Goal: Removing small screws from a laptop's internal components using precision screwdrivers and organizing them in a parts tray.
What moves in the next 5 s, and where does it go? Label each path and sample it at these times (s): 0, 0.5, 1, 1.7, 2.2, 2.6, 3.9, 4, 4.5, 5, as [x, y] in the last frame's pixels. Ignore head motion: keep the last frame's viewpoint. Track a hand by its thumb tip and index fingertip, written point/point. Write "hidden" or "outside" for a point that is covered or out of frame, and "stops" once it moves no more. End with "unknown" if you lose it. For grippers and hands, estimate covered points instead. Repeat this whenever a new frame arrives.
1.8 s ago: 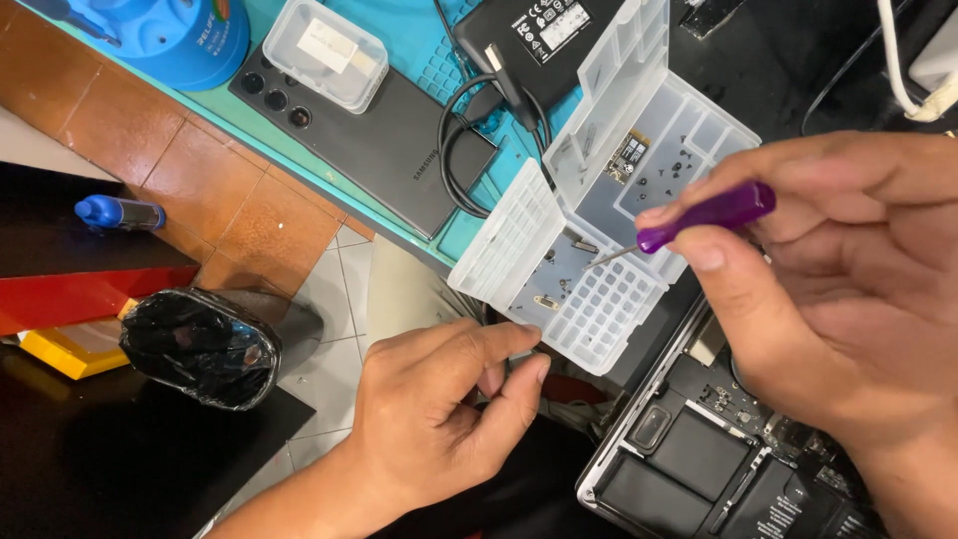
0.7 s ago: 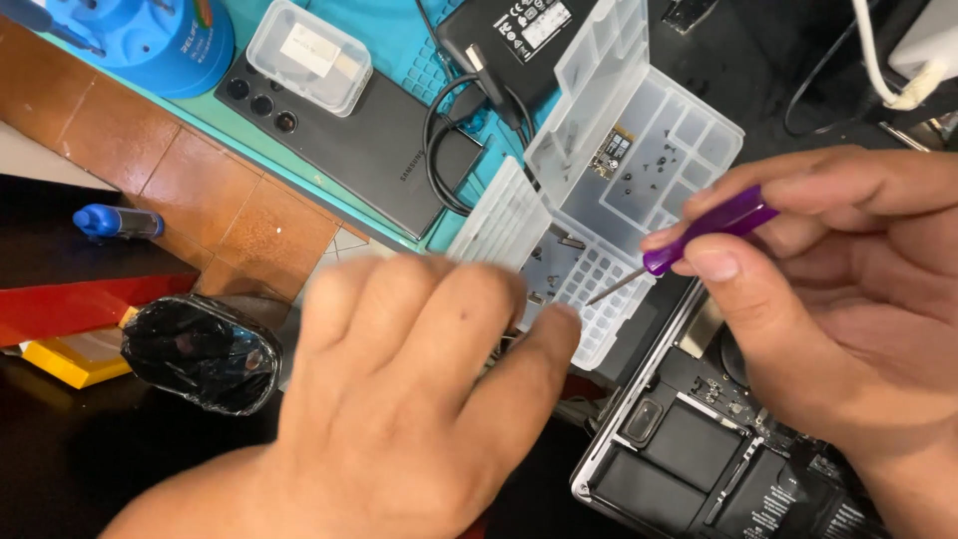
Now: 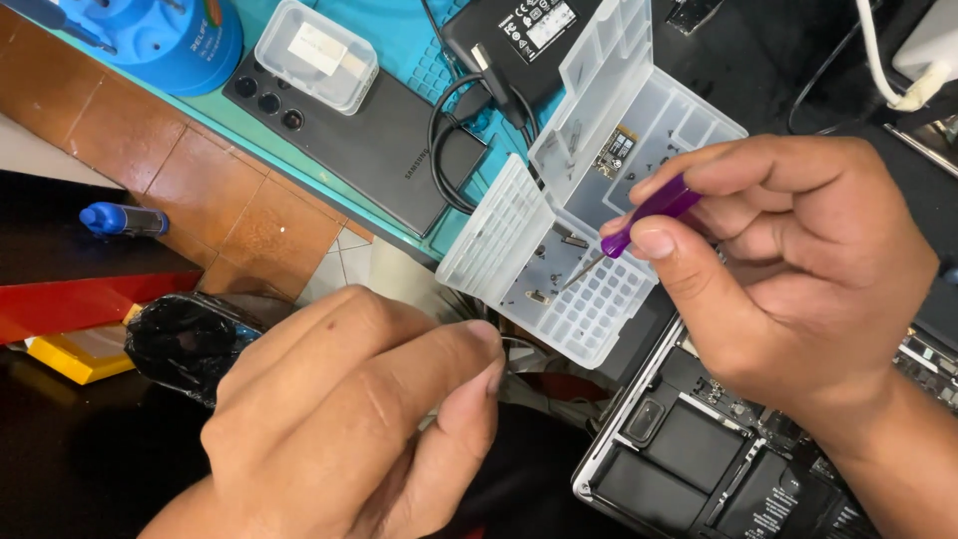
purple-handled screwdriver: [635, 228] [616, 230] [614, 229] [613, 231] [617, 236] [627, 237] outside stops
left hand: [488, 357]/[492, 336] [507, 355]/[516, 332] [521, 345]/[523, 315] [525, 340]/[518, 307] [525, 339]/[521, 306] [528, 340]/[521, 304] [418, 313]/[401, 261] [421, 314]/[404, 265] [494, 339]/[497, 323] [474, 360]/[490, 338]
right hand: [649, 235]/[709, 185] [633, 226]/[686, 177] [627, 234]/[677, 182] [625, 235]/[679, 183] [632, 239]/[686, 189] [648, 239]/[707, 191] outside outside outside unknown

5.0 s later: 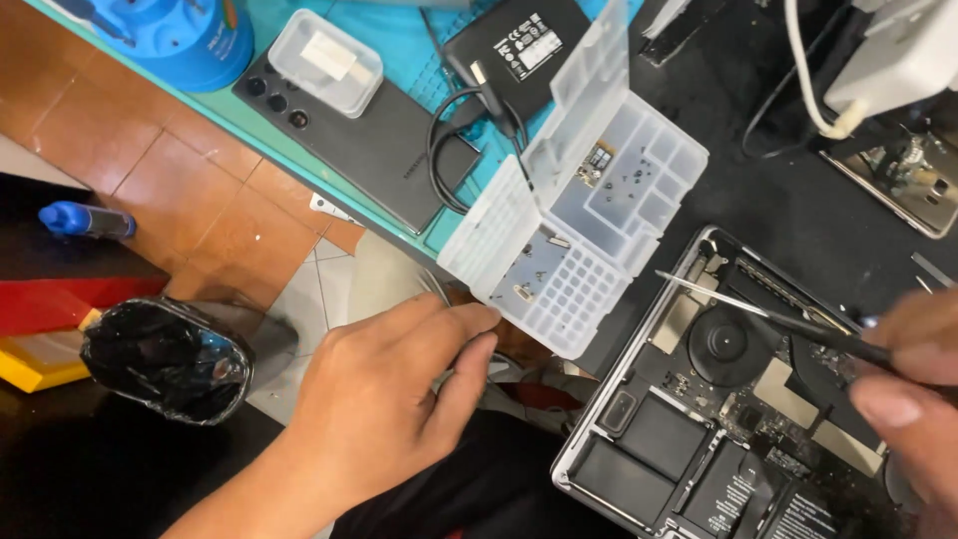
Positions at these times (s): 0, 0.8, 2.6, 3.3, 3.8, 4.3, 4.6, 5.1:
black precision screwdriver: hidden [659, 261] outside outside outside outside outside outside
left hand: [482, 342]/[496, 324] [516, 346]/[512, 306] [817, 462]/[815, 453] [802, 456]/[811, 450] [805, 456]/[796, 454] [805, 462]/[801, 447] [788, 461]/[792, 435] [784, 459]/[789, 425]

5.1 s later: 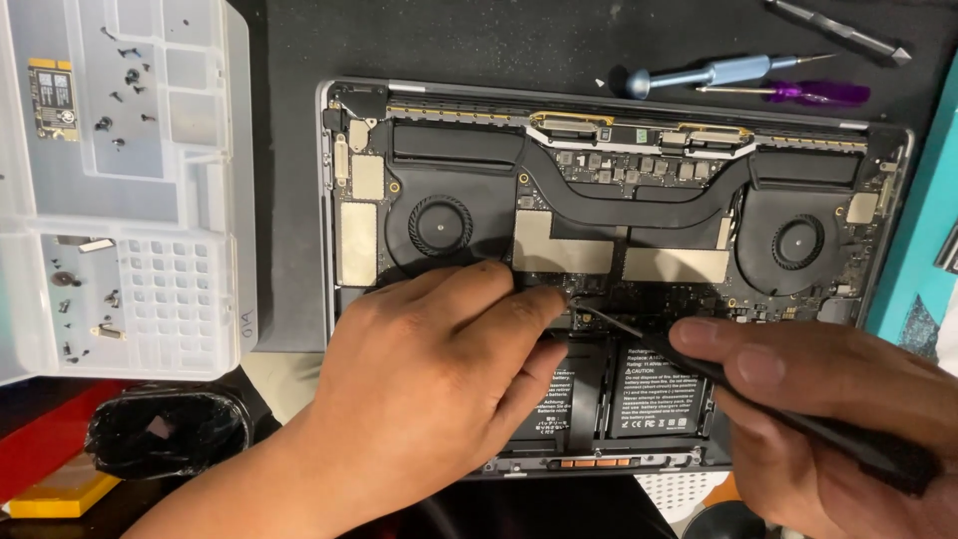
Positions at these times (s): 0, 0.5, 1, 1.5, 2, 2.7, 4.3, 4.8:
black precision screwdriver: [748, 389] [730, 395] [727, 365] [701, 374] [703, 380] [702, 387] hidden [955, 104]
left hand: [556, 346]/[553, 296] [558, 346]/[560, 293] [558, 346]/[567, 293] [560, 350]/[569, 296] [558, 349]/[566, 298] [556, 353]/[565, 288] [548, 357]/[563, 284] [570, 402]/[572, 325]
right hand: [750, 459]/[740, 338] [731, 467]/[706, 340] [755, 442]/[669, 327] [676, 421]/[678, 316] [647, 422]/[698, 334] [672, 437]/[752, 406] unknown

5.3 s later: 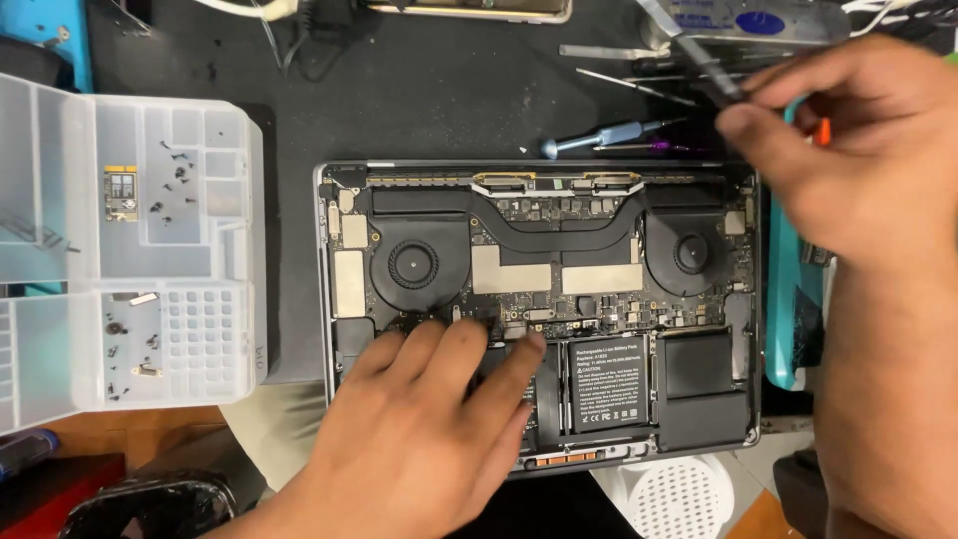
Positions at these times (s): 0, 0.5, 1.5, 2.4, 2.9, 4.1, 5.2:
black precision screwdriver: [716, 78] [565, 87] stops
left hand: [522, 411]/[534, 340] [349, 427]/[351, 391] [400, 402]/[404, 373] [397, 407]/[399, 372] [319, 466]/[355, 408] [192, 528]/[224, 477] [218, 497]/[239, 461]
right hand: [723, 106]/[763, 98] [611, 85]/[617, 76] [653, 189]/[591, 177] [648, 207]/[589, 191] [657, 249]/[657, 198] [165, 294]/[157, 298] [195, 348]/[144, 318]

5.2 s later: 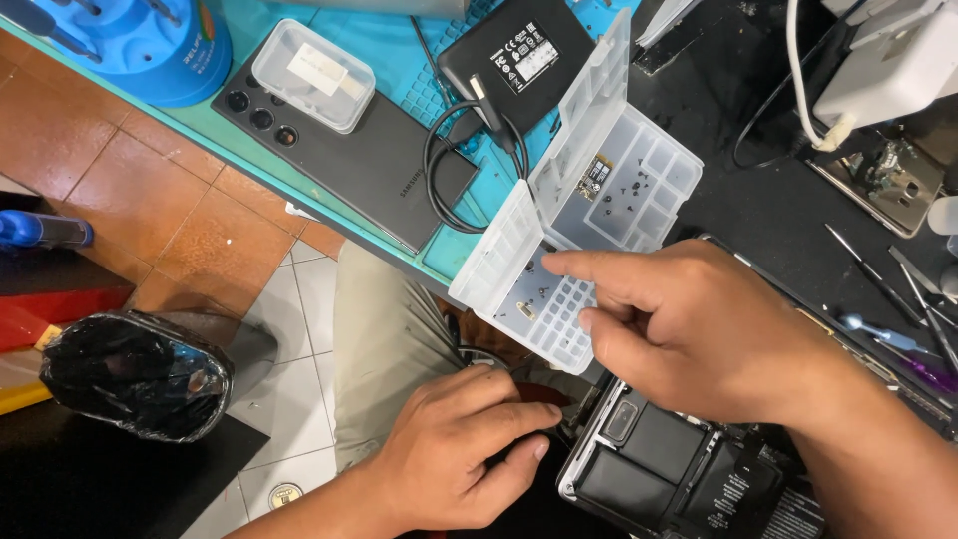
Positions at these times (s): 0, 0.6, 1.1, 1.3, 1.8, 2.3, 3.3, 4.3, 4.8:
small metal bracket: hidden hidden [618, 335] [608, 458] [773, 434] [902, 415] [871, 367] [879, 461] [884, 525]
left hand: [541, 435]/[556, 413] [546, 434]/[559, 411] [568, 439]/[579, 416] [620, 494]/[626, 463] outside outside [850, 505]/[835, 486] [901, 504]/[884, 478] outside/[915, 533]
right hand: [596, 312]/[545, 261] [555, 270]/[599, 297] [639, 334]/[639, 370] [631, 462]/[620, 460] outside [917, 429]/[910, 422] [895, 381]/[893, 372] [940, 479]/outside outside/[935, 530]

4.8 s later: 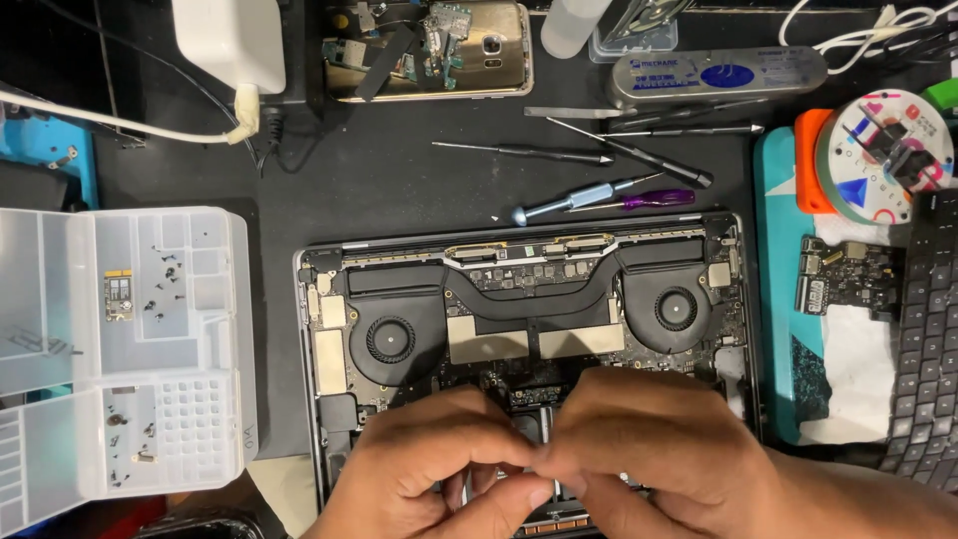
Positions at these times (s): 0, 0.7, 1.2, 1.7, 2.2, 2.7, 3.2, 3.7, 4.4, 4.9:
small metal bracket: [539, 458] [541, 458] [538, 452] [580, 258] [557, 250] [557, 245] [587, 238] [587, 238] hidden hidden
left hand: [550, 481]/[551, 458] [530, 479]/[543, 449] [538, 467]/[525, 486] [550, 494]/[547, 415] [542, 493]/[541, 410] [529, 504]/[528, 421] [502, 478]/[505, 424] [493, 498]/[499, 443] outside/[340, 523] outside
right hand: [568, 467]/[534, 460] [552, 477]/[540, 449] [539, 469]/[542, 448] [589, 269]/[583, 254] [563, 255]/[554, 250] [582, 248]/[557, 237] [734, 157]/[715, 139] [651, 151]/[628, 145] [647, 209]/[670, 215] unknown

